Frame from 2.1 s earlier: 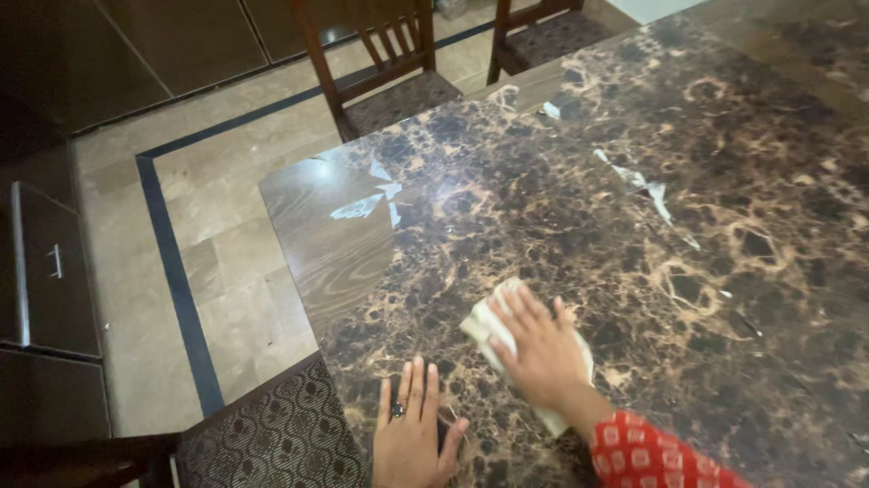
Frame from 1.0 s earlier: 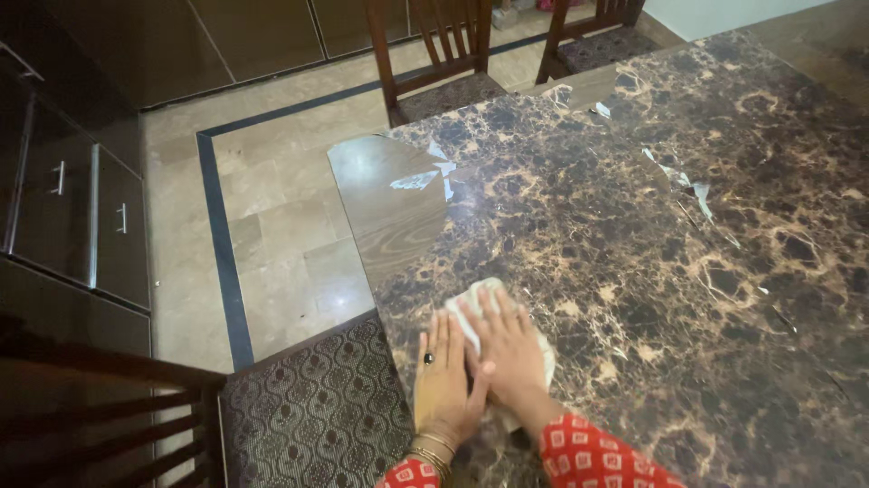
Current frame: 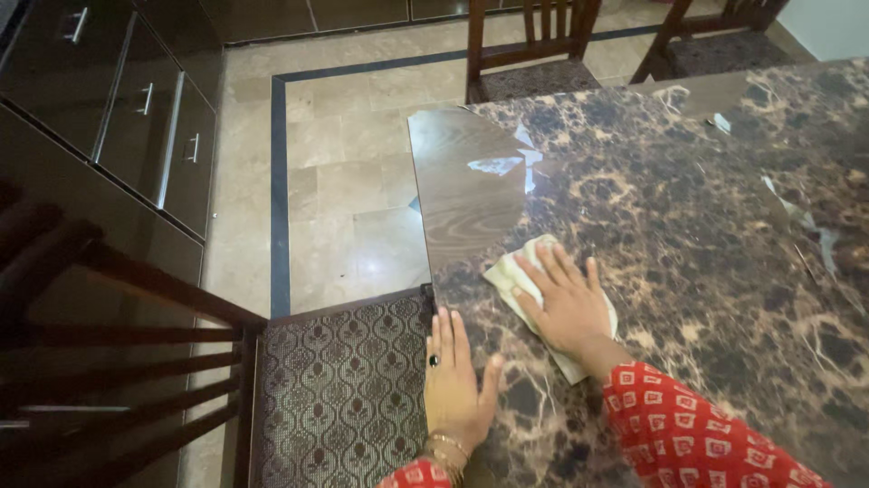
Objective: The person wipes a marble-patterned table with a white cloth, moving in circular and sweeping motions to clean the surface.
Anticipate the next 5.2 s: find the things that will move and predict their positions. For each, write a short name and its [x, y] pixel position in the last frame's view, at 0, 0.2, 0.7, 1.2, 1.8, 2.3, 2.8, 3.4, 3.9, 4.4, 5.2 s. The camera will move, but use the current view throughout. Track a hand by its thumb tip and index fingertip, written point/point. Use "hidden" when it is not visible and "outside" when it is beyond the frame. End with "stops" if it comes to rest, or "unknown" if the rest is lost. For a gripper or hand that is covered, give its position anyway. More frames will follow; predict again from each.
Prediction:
white cleaning cloth: [551, 301] [560, 256] [495, 260] [486, 384] [471, 302] [451, 227] [541, 232] [542, 340] outside [590, 476] [581, 470]
left hand: [497, 354]/[448, 312] [496, 354]/[444, 311] [497, 345]/[445, 301] [459, 386]/[416, 342] [455, 332]/[417, 296] [458, 268]/[426, 233] [489, 262]/[452, 227] [523, 327]/[494, 280] [514, 474]/[490, 412] [519, 469]/[488, 411] [527, 466]/[494, 406]
right hand: [519, 293]/[519, 254] [527, 241]/[543, 206] [465, 252]/[467, 218] [440, 401]/[436, 349] [426, 304]/[435, 252] [420, 224]/[430, 190] [514, 211]/[539, 185] [510, 322]/[526, 281] [494, 473]/[510, 425] [546, 452]/[571, 400] [544, 443]/[571, 402]

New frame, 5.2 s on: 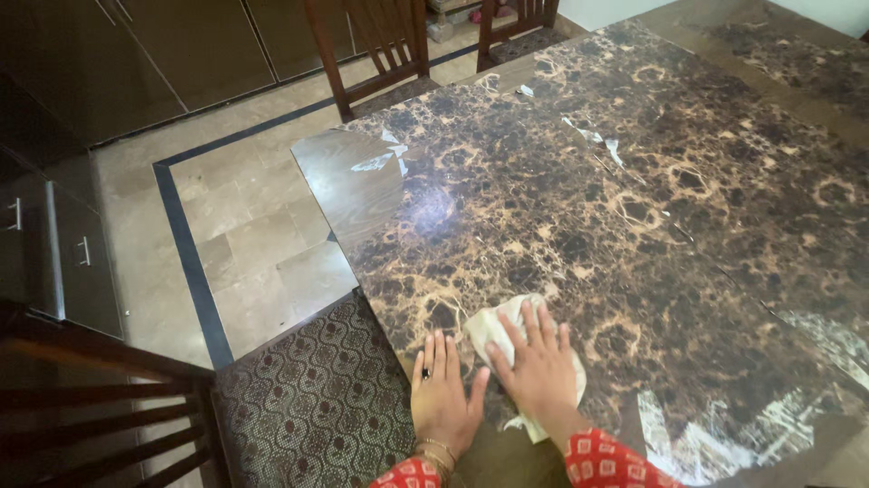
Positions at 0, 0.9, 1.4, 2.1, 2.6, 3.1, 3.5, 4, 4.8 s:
white cleaning cloth: [525, 361] [601, 470] [645, 385] outside outside outside [489, 385] [471, 297] [440, 280]
left hand: [483, 371]/[444, 337] [518, 440]/[485, 388] [538, 424]/[508, 376] outside/[498, 442] outside [465, 454]/[446, 403] [450, 329]/[429, 296] [433, 290]/[410, 261] [412, 269]/[386, 242]
right hand: [491, 351]/[503, 313] [559, 477]/[563, 419] [608, 368]/[626, 329] outside/[544, 461] outside outside/[480, 453] [448, 373]/[453, 332] [439, 288]/[439, 253] [413, 281]/[413, 246]

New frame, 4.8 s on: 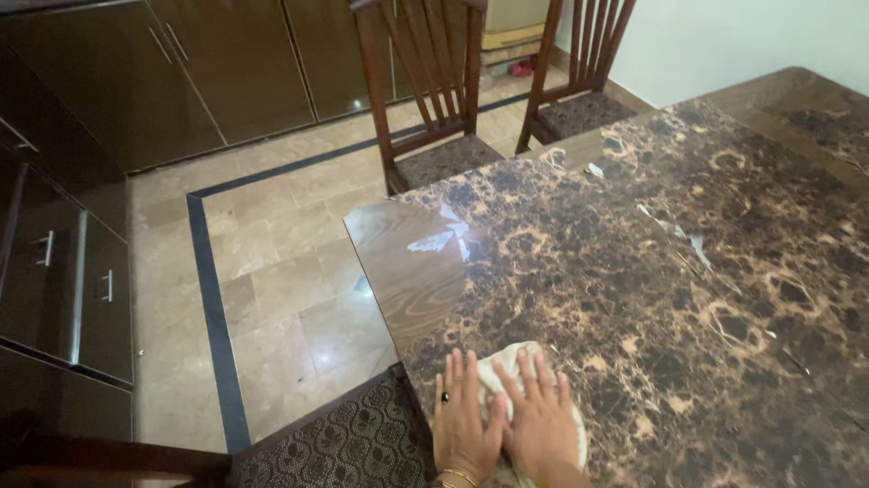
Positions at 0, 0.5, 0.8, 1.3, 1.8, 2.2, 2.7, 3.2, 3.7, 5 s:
white cleaning cloth: [530, 404] [498, 403] [473, 352] [461, 305] [462, 373] [538, 411] [557, 330] [569, 336] [633, 463] [652, 404]
left hand: [499, 391]/[464, 353] [458, 361]/[430, 331] [462, 361]/[425, 329] [458, 349]/[419, 323] [474, 394]/[432, 349] [522, 410]/[486, 358] [532, 396]/[503, 348] [529, 377]/[507, 339] [568, 402]/[551, 363] [595, 388]/[569, 348]
right hand: [496, 401]/[497, 361] [461, 407]/[457, 362] [439, 350]/[442, 310] [427, 301]/[441, 267] [437, 386]/[432, 345] [490, 409]/[490, 366] [528, 319]/[532, 291] [543, 320]/[546, 291] [595, 444]/[592, 400] [621, 380]/[627, 345]

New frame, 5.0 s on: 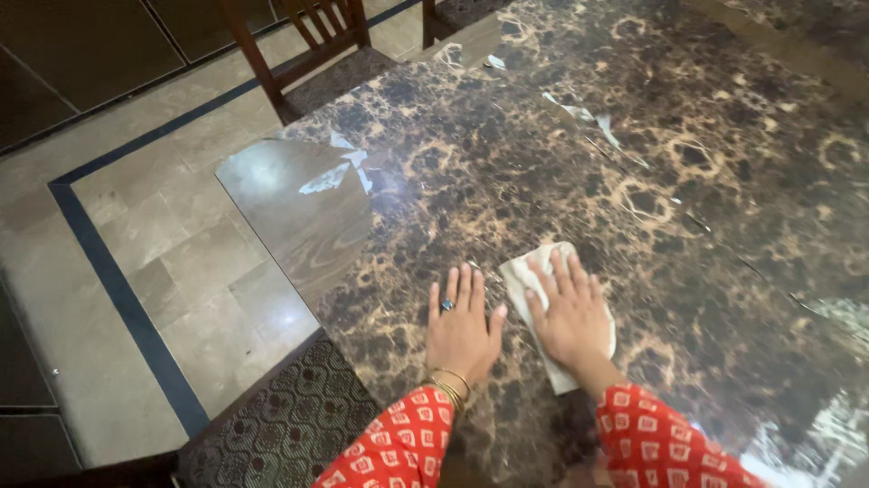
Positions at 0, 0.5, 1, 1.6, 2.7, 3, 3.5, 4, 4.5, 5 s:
white cleaning cloth: [558, 309] [595, 414] [643, 309] [641, 310] [670, 450] [704, 399] [659, 432] outside outside [766, 447]
left hand: [501, 306]/[474, 271] [527, 347]/[508, 308] [544, 340]/[524, 301] [549, 333]/[528, 293] [563, 405]/[552, 351] [563, 397]/[552, 344] [569, 394]/[557, 342] [562, 422]/[555, 368] [583, 446]/[581, 391] [583, 442]/[580, 387]
right hand: [528, 292]/[532, 256] [562, 392]/[570, 346] [613, 282]/[610, 247] [609, 286]/[615, 257] [639, 414]/[656, 375] [677, 362]/[695, 330] [630, 398]/[644, 361] outside [700, 449]/[719, 407] [733, 398]/[762, 375]

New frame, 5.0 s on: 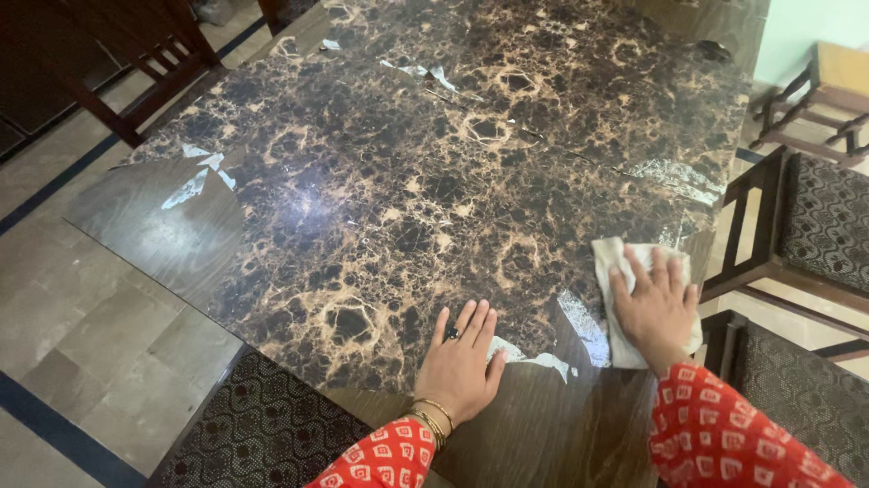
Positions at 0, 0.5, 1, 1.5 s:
white cleaning cloth: [646, 301] [572, 410] [608, 462] [647, 378]
left hand: [502, 353]/[489, 310] [501, 355]/[486, 317] [494, 344]/[484, 306] [532, 325]/[519, 290]
right hand: [610, 272]/[628, 247] [525, 394]/[539, 347] [565, 444]/[569, 391] [609, 359]/[618, 316]

